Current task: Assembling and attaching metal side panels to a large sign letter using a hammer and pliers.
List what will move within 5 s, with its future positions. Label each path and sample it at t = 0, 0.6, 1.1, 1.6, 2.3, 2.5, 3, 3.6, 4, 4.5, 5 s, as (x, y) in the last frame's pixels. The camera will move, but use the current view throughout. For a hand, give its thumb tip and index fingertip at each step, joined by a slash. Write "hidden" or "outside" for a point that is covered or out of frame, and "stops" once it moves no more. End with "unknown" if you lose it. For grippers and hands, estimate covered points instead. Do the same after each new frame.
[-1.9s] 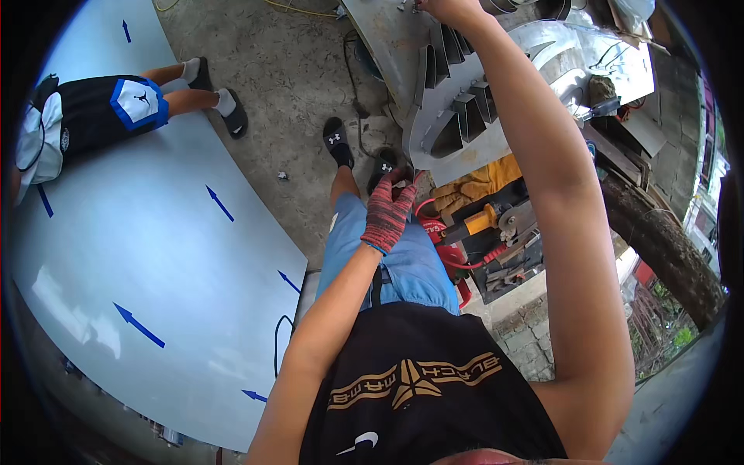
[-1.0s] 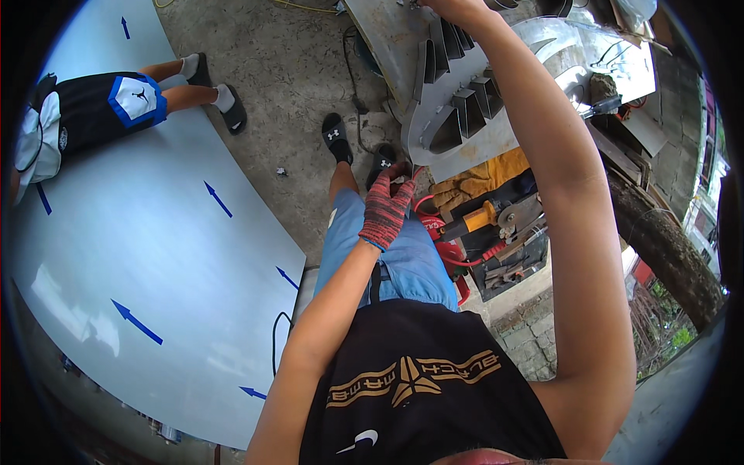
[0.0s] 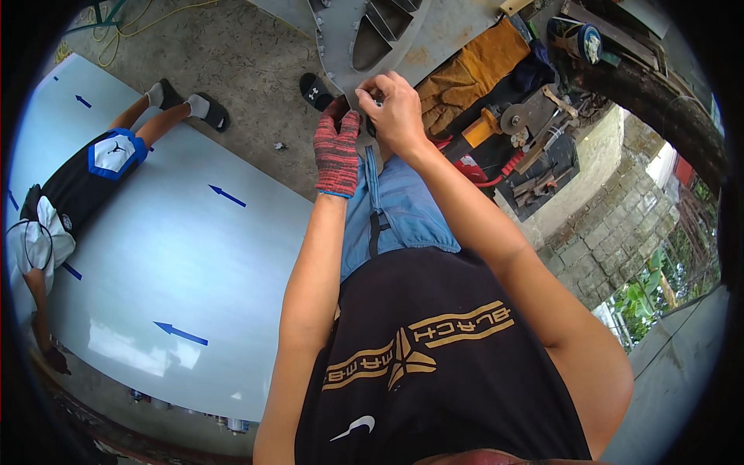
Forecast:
wooden-handled soldering iron: (521, 3) (521, 3) (521, 3) (521, 3) (521, 3) (521, 3) (521, 3) (521, 3) (521, 3) (521, 3) outside
thin flat metal strip: hidden hidden hidden hidden (382, 68) (374, 69) (384, 68) (374, 73) (396, 73) outside outside
large metal sign letter: (351, 16) (347, 17) (349, 3) (344, 12) (338, 19) (337, 19) (336, 19) (335, 26) (340, 9) outside outside
right hand: (360, 94)/(367, 92) (420, 62)/(423, 62) outside outside (397, 67)/(401, 62) (390, 66)/(395, 62) (401, 64)/(405, 59) (394, 72)/(398, 66) (416, 75)/(419, 71) outside outside

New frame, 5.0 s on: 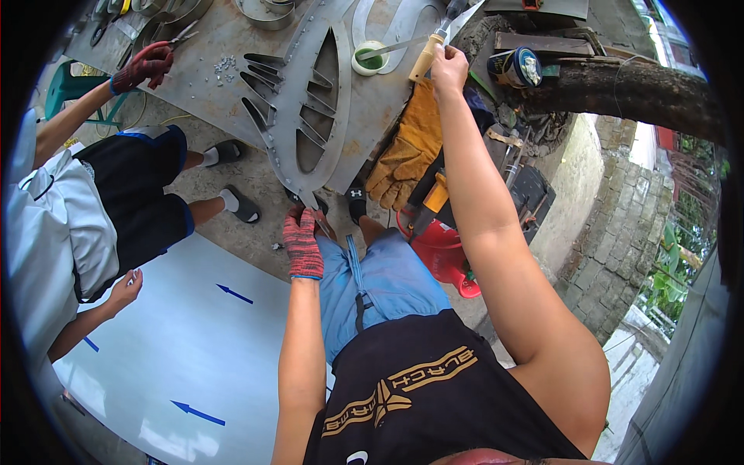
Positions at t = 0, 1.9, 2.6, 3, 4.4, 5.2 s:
wooden-handled soldering iron: (437, 41) (366, 214) (362, 217) (359, 216) (366, 215) (375, 214)
large metal sign letter: (294, 87) (284, 143) (285, 149) (304, 166) (287, 152) (288, 153)
right hand: (434, 41)/(443, 47) (408, 228)/(410, 224) (404, 223)/(411, 220) (408, 215)/(425, 217) (408, 221)/(419, 224) (419, 213)/(436, 214)

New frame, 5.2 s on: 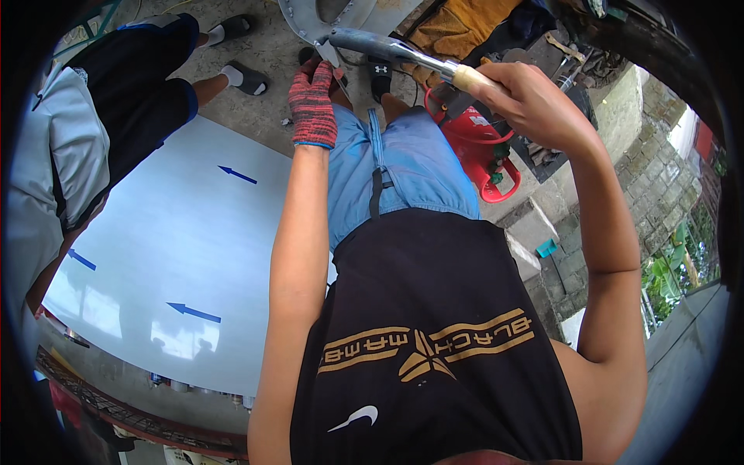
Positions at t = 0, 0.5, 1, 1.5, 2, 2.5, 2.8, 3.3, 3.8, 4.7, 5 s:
wooden-handled soldering iron: (428, 63) (614, 38) hidden hidden outside outside outside stops
large metal sign letter: (307, 9) outside outside outside outside outside outside outside (316, 5) (309, 8) outside
left hand: (325, 64)/(324, 58) (318, 66)/(318, 58) (318, 71)/(316, 62) (320, 73)/(320, 67) (324, 69)/(323, 63) (328, 66)/(328, 60) (327, 67)/(328, 61) (335, 60)/(334, 54) (338, 58)/(336, 54) (316, 58)/(308, 55) (328, 57)/(314, 68)
right hand: (473, 87)/(490, 95) (587, 85)/(568, 77) (609, 26)/(597, 27) outside outside outside outside (351, 115)/(344, 71) (355, 96)/(338, 66) (352, 101)/(336, 69) (343, 106)/(334, 73)

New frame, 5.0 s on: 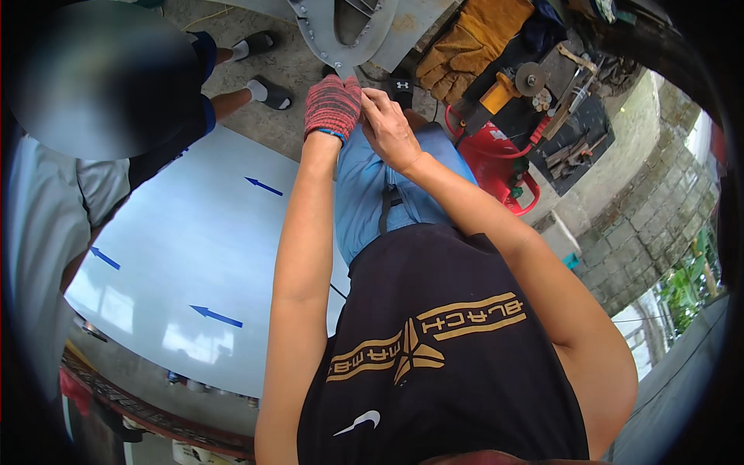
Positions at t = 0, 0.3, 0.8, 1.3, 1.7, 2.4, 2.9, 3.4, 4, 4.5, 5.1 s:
large metal sign letter: (324, 16) (316, 1) outside (323, 20) (347, 39) (353, 40) (359, 39) (358, 44) (364, 40) (361, 39) (354, 37)
left hand: (352, 77)/(339, 87) (349, 98)/(332, 93) (341, 108)/(328, 97) (361, 84)/(348, 94) (377, 96)/(377, 91) (384, 91)/(376, 82) stops
right hand: (367, 123)/(357, 92) (365, 120)/(357, 94) (375, 111)/(357, 92) (380, 111)/(363, 93) (385, 108)/(365, 89) (388, 107)/(367, 87) (403, 102)/(386, 77) (423, 89)/(413, 72) (434, 74)/(426, 64) (430, 74)/(422, 65) (430, 77)/(422, 70)

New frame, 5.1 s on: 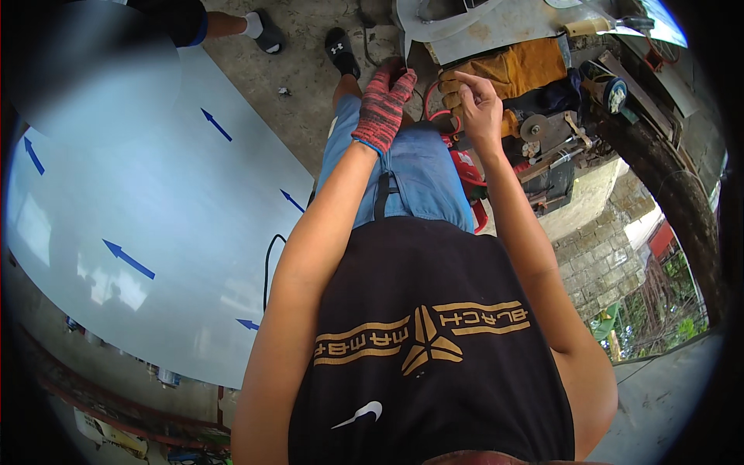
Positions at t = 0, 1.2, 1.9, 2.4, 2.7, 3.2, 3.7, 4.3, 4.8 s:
large metal sign letter: (418, 14) outside outside outside outside outside outside outside outside
left hand: (413, 76)/(410, 65) (406, 82)/(405, 69) (417, 89)/(411, 73) (420, 89)/(414, 71) (422, 90)/(417, 73) (408, 79)/(408, 69) (402, 78)/(402, 69) (403, 82)/(404, 75) (414, 90)/(410, 73)
right hand: (464, 86)/(458, 76) outside outside outside unknown

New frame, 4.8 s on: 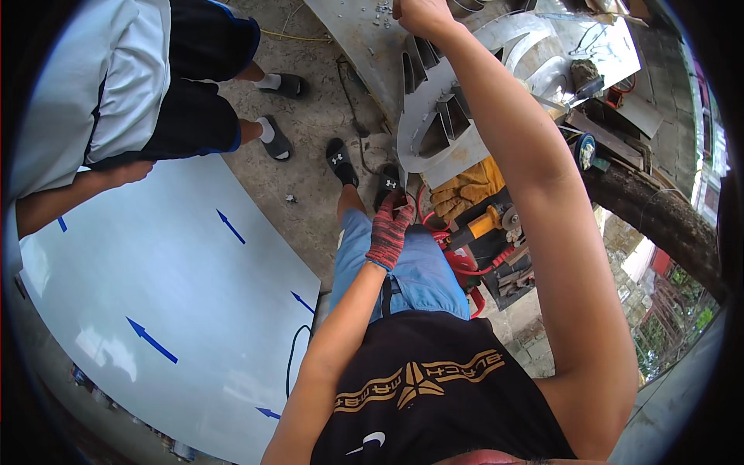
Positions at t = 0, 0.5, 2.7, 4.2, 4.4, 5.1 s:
large metal sign letter: (432, 91) (430, 96) (406, 95) (389, 128) (391, 130) (390, 134)
left hand: (409, 208)/(404, 192) (411, 209)/(405, 193) (393, 201)/(391, 189) stops
right hand: (403, 13)/(401, 15) (388, 13)/(390, 12) (538, 94)/(533, 99) (431, 174)/(433, 170) (430, 174)/(433, 170) (436, 185)/(440, 180)

